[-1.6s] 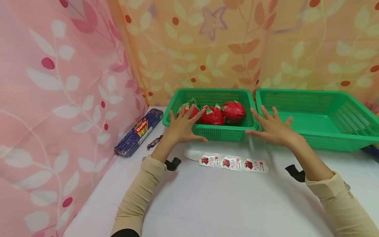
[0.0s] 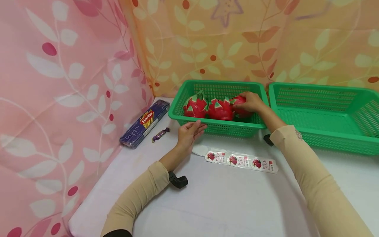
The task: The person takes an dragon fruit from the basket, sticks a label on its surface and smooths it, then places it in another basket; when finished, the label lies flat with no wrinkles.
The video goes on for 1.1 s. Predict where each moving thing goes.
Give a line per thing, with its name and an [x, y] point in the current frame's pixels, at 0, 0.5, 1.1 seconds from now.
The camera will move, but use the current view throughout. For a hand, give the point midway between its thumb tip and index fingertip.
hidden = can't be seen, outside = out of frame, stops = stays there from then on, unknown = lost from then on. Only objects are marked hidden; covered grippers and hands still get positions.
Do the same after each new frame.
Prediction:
red dragon fruit: [240, 106] [241, 104] [243, 97]
right hand: [237, 100] [238, 97] [242, 89]

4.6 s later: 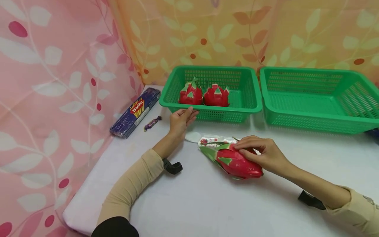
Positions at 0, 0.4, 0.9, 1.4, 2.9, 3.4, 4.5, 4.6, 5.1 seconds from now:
red dragon fruit: [237, 162] [239, 167] stops
dragon fruit sticker label: [208, 142] [208, 142] [208, 142] [208, 142] [220, 133] [221, 134] [232, 127] [233, 128] [236, 135]
dragon fruit sticker label: [230, 142] [230, 142] [230, 142] [230, 142] [239, 138] [237, 138] stops
left hand: [192, 108] [192, 107] [195, 108] [207, 133] [213, 126] [216, 125] [228, 119] [229, 121] [228, 130]
right hand: [238, 151] [239, 154] [237, 152] [232, 140] [221, 128] [221, 130] [230, 121] [231, 121] [247, 132]

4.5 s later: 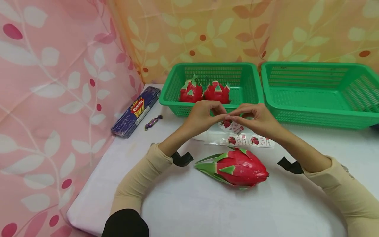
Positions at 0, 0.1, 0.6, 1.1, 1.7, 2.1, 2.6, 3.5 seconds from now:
dragon fruit sticker label: [232, 125] [233, 126] [236, 134] [251, 169] [250, 167] [249, 165] [249, 166] [243, 167]
left hand: [228, 117] [229, 119] [228, 129] [235, 164] [241, 166] [241, 170] [239, 171] [192, 107]
right hand: [230, 119] [232, 119] [247, 131] [257, 159] [255, 159] [261, 164] [261, 164] [222, 164]

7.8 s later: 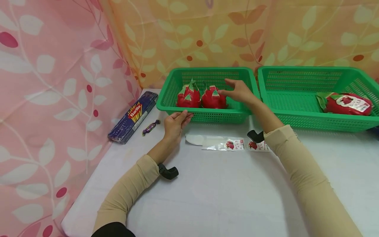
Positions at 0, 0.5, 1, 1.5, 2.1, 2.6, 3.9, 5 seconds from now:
red dragon fruit: [214, 98] [214, 98] [216, 97] [221, 94] [230, 84] [234, 125] [232, 173] [232, 173]
left hand: [186, 111] [186, 110] [187, 110] [186, 110] [186, 110] [186, 110] [188, 111] [221, 131]
right hand: [221, 84] [211, 89] [214, 88] [220, 82] [233, 69] [235, 110] [240, 140] [233, 134]

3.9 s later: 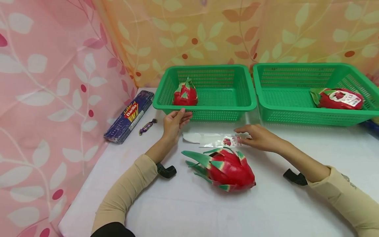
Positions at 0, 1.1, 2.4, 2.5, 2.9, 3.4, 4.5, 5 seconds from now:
dragon fruit sticker label: [232, 141] [228, 138] [236, 127] [236, 128] [232, 133] [235, 138] [246, 175] [242, 175]
left hand: [184, 109] [217, 128] [219, 127] [219, 125] [225, 123] [229, 133] [238, 170] [240, 176]
right hand: [237, 138] [229, 132] [237, 120] [236, 121] [230, 125] [246, 136] [250, 164] [250, 180]

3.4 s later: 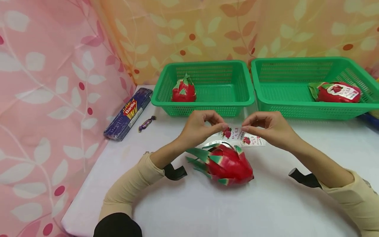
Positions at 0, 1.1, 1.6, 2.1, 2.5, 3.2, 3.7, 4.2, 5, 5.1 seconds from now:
red dragon fruit: [227, 165] [227, 165] [227, 165] [227, 165] [227, 165] [224, 166] [224, 167] [227, 164] [259, 110] [264, 103]
dragon fruit sticker label: [233, 133] [244, 169] [240, 170] [238, 170] [239, 170] [236, 171] [235, 172] [239, 171] [273, 116] [279, 109]
left hand: [226, 129] [236, 164] [238, 171] [232, 167] [230, 166] [189, 109] [181, 106] stops
right hand: [243, 131] [248, 158] [248, 174] unknown

